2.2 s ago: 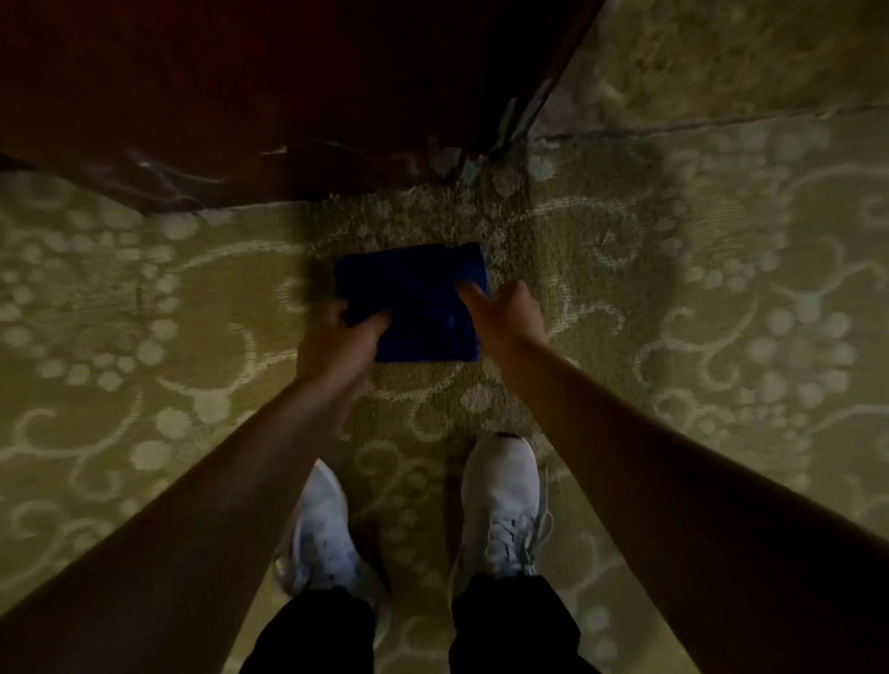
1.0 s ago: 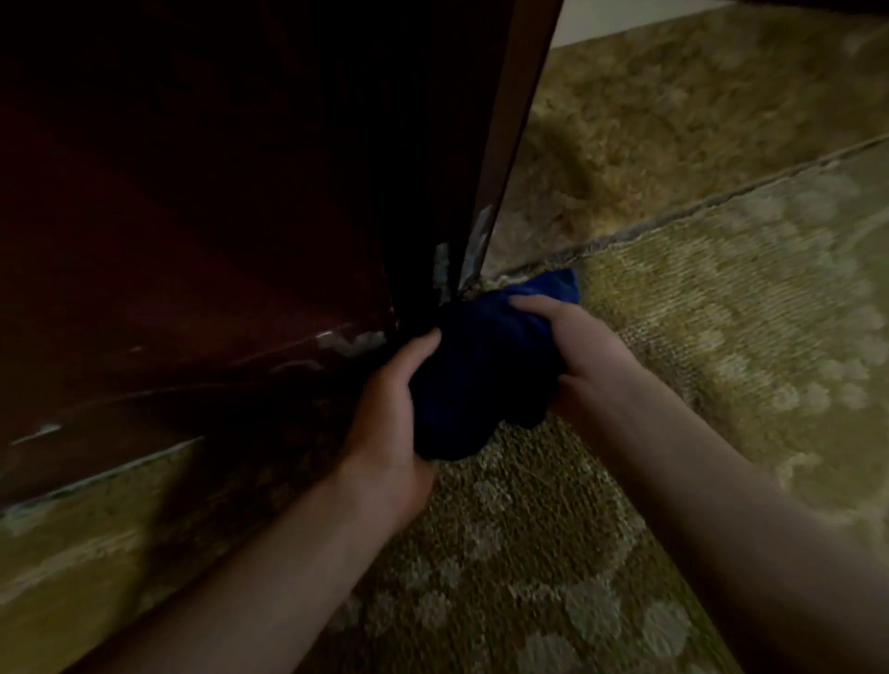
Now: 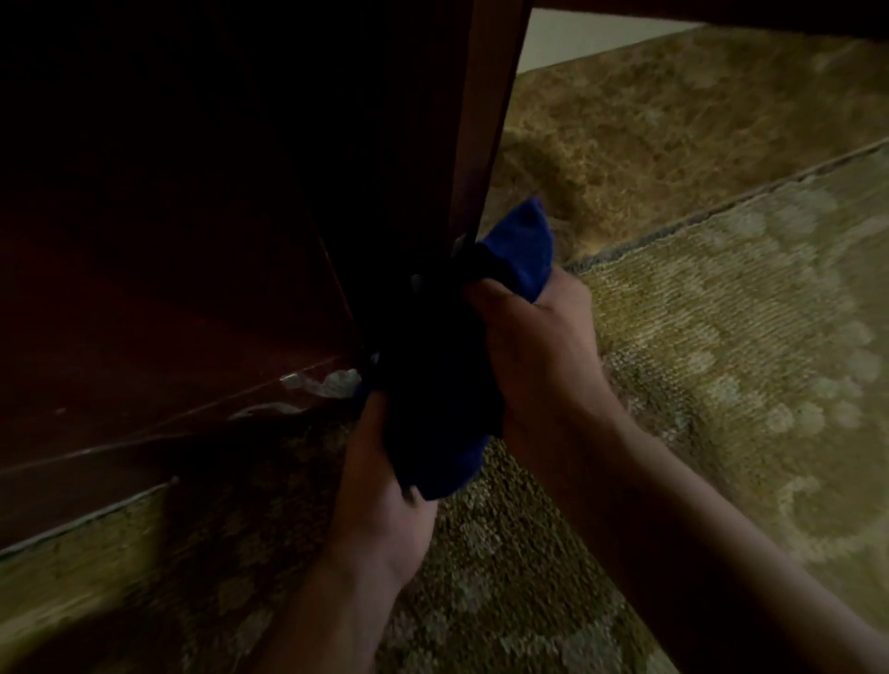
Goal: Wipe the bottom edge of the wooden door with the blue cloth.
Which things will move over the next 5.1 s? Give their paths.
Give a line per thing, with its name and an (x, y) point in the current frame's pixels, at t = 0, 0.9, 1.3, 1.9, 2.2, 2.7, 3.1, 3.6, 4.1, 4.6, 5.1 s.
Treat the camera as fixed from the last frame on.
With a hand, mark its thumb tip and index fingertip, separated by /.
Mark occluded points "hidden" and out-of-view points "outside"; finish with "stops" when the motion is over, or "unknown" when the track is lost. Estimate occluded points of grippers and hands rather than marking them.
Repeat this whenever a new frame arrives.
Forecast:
blue cloth: (447, 354) (458, 365) (410, 423) (408, 376) (400, 437) (376, 440) (379, 462) (351, 486) (312, 491) (317, 472) (327, 447)
left hand: (403, 379)/(425, 359) (417, 373)/(412, 369) (360, 432)/(384, 420) (359, 447)/(379, 441) (366, 439)/(380, 430) (343, 464)/(374, 437) (339, 478)/(360, 462) (328, 487)/(331, 481) (254, 475)/(271, 462) (262, 441)/(272, 437) (276, 429)/(289, 416)
right hand: (461, 286)/(468, 285) (478, 301)/(482, 301) (422, 356)/(418, 350) (405, 293)/(402, 265) (426, 347)/(432, 355) (375, 339)/(371, 330) (400, 375)/(402, 369) (401, 401)/(398, 402) (338, 417)/(339, 402) (346, 393)/(343, 378) (361, 367)/(372, 346)

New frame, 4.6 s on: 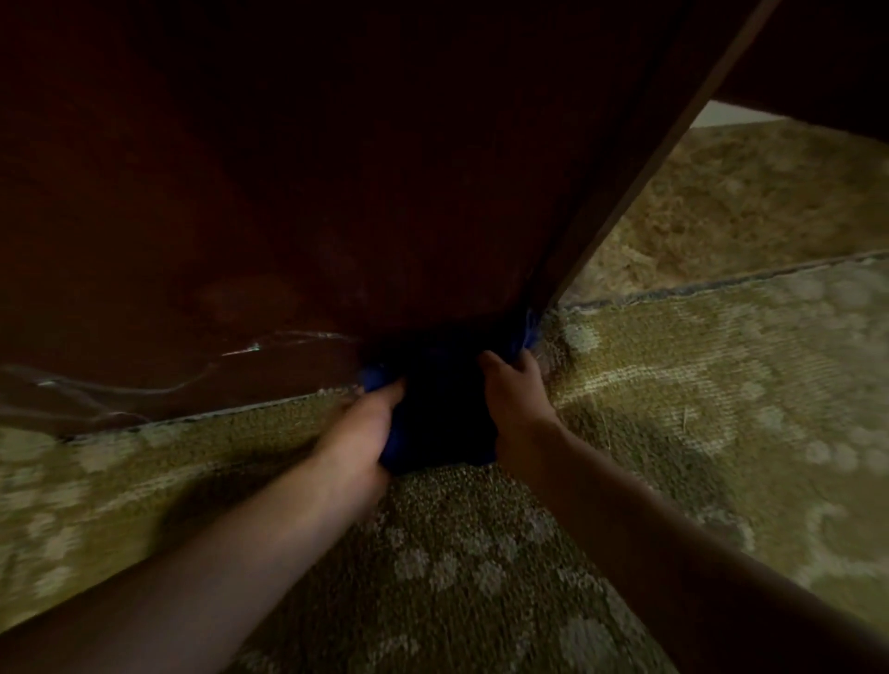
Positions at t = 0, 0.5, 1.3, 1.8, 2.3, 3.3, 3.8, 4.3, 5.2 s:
blue cloth: (444, 400) (460, 381) (498, 358) (448, 401) (337, 474) (266, 502) (285, 434) (114, 453) (24, 375)
left hand: (408, 368)/(411, 369) (428, 358)/(431, 354) (470, 371)/(482, 346) (414, 372)/(407, 361) (291, 478)/(294, 456) (191, 462)/(223, 452) (225, 414)/(227, 401) (9, 437)/(65, 434) outside
right hand: (478, 345)/(481, 332) (501, 324)/(505, 313) (540, 290)/(541, 293) (497, 351)/(500, 340) (351, 407)/(348, 409) (315, 465)/(308, 463) (307, 407)/(297, 404) (139, 436)/(158, 417) (87, 330)/(137, 312)

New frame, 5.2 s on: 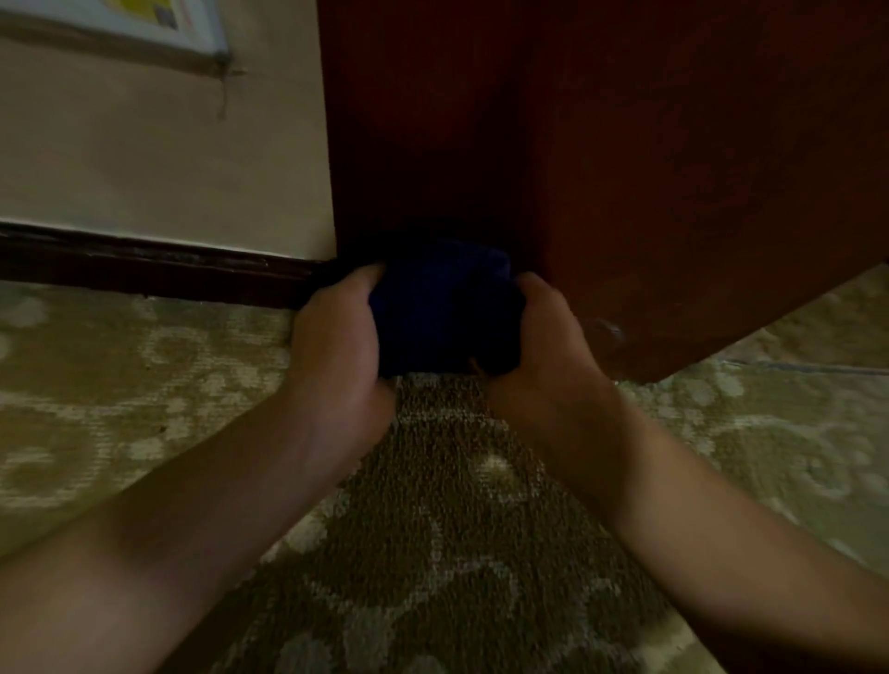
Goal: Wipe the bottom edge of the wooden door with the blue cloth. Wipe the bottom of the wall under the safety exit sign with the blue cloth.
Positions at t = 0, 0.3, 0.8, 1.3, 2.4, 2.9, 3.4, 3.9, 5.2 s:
blue cloth: (438, 306) (427, 378) (536, 357) (535, 384) (603, 395) (547, 385) (474, 381) (326, 395) (343, 299)
left hand: (381, 270)/(394, 267) (403, 336)/(412, 348) (504, 332)/(475, 342) (511, 364)/(497, 362) (582, 377)/(557, 374) (517, 360)/(490, 359) (432, 354)/(416, 342) (289, 345)/(275, 360) (328, 308)/(328, 274)
right hand: (495, 286)/(485, 283) (474, 361)/(475, 358) (588, 344)/(584, 346) (582, 372)/(572, 360) (657, 373)/(646, 370) (603, 361)/(593, 358) (525, 347)/(512, 352) (375, 384)/(375, 372) (356, 378)/(354, 379)

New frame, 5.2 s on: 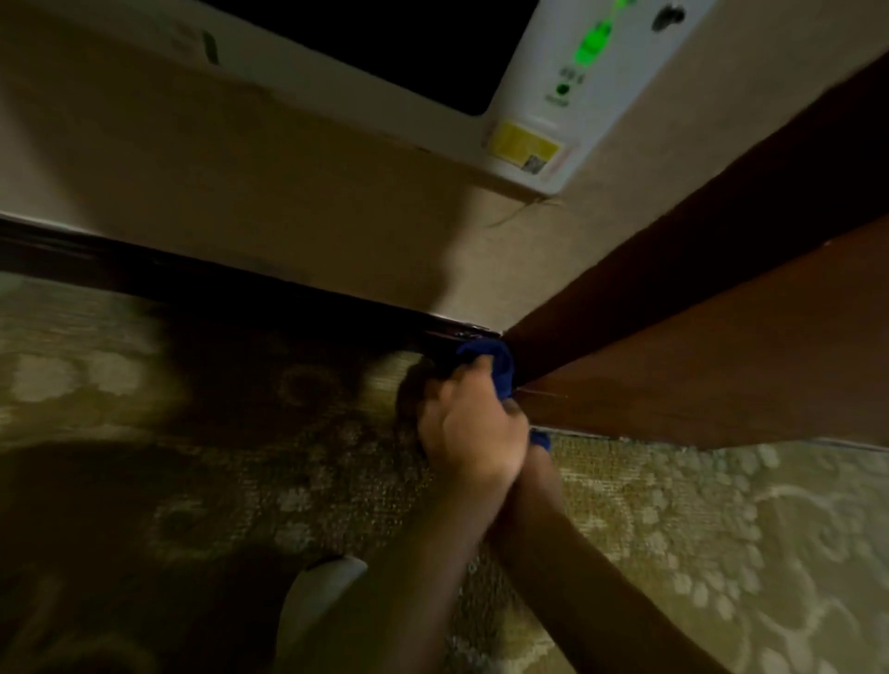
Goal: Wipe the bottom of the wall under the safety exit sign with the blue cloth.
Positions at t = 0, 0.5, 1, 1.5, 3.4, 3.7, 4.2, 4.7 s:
blue cloth: (496, 368) (503, 430) (497, 440) (427, 376) (374, 356) (268, 333) (305, 363) (253, 408)
left hand: (502, 388)/(489, 345) (492, 404)/(488, 368) (479, 407)/(482, 377) (375, 371)/(372, 371) (334, 328)/(319, 318) (234, 320)/(216, 312) (249, 359)/(235, 344) (170, 416)/(135, 396)
right hand: (501, 446)/(483, 438) (502, 450)/(486, 433) (503, 463)/(498, 444) (467, 362)/(466, 358) (427, 328)/(440, 331) (341, 305)/(371, 308) (358, 336)/(345, 331) (307, 354)/(289, 371)

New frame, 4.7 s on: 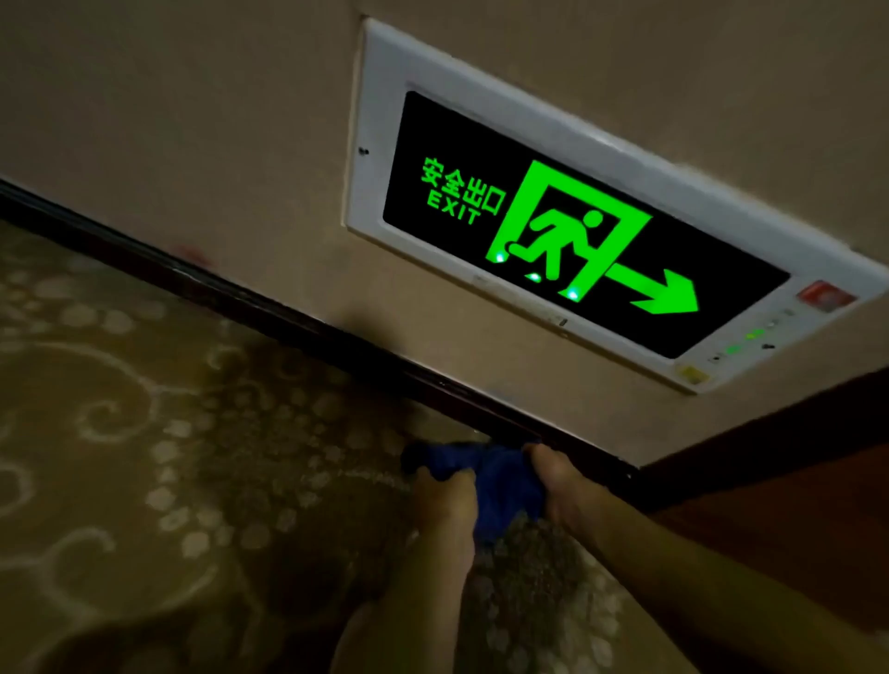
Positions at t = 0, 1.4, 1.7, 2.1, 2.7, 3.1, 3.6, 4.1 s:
blue cloth: (493, 481) (455, 422) (472, 430) (431, 418) (396, 401) (404, 404) (372, 394) (330, 368)
left hand: (464, 473)/(427, 458) (433, 392)/(401, 384) (452, 412)/(426, 405) (397, 402)/(402, 405) (370, 391)/(365, 387) (386, 372)/(383, 379) (339, 366)/(340, 375) (295, 343)/(297, 345)
right hand: (524, 455)/(511, 463) (498, 417)/(502, 420) (525, 420)/(530, 425) (477, 408)/(484, 404) (434, 382)/(441, 390) (453, 386)/(465, 400) (413, 377)/(419, 385) (368, 354)/(381, 366)

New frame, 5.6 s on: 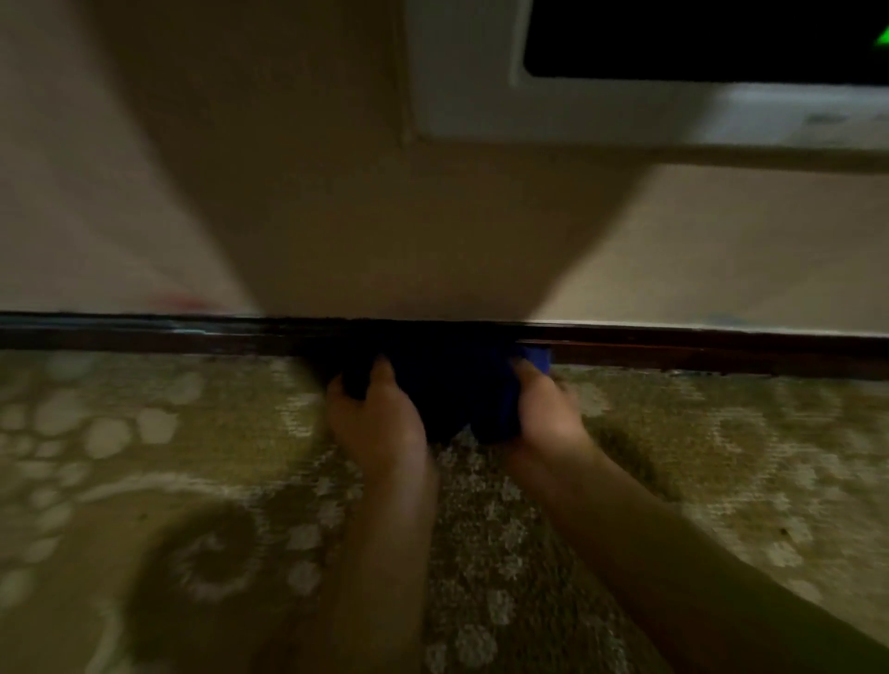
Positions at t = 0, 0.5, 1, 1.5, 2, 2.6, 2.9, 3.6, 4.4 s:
blue cloth: (451, 386) (489, 394) (558, 377) (444, 375) (441, 374) (366, 497) (290, 480) (258, 372) (253, 377)
left hand: (383, 354)/(362, 354) (422, 341)/(407, 336) (486, 341)/(440, 347) (406, 343)/(398, 331) (393, 348)/(387, 344) (288, 482)/(301, 454) (214, 469)/(252, 445) (205, 363)/(207, 352) (199, 356)/(221, 353)
right hand: (496, 364)/(491, 367) (542, 376)/(545, 376) (632, 347)/(650, 352) (505, 340)/(513, 324) (504, 343)/(523, 325) (435, 477)/(432, 466) (325, 449)/(339, 431) (301, 365)/(302, 356) (294, 341)/(292, 330)

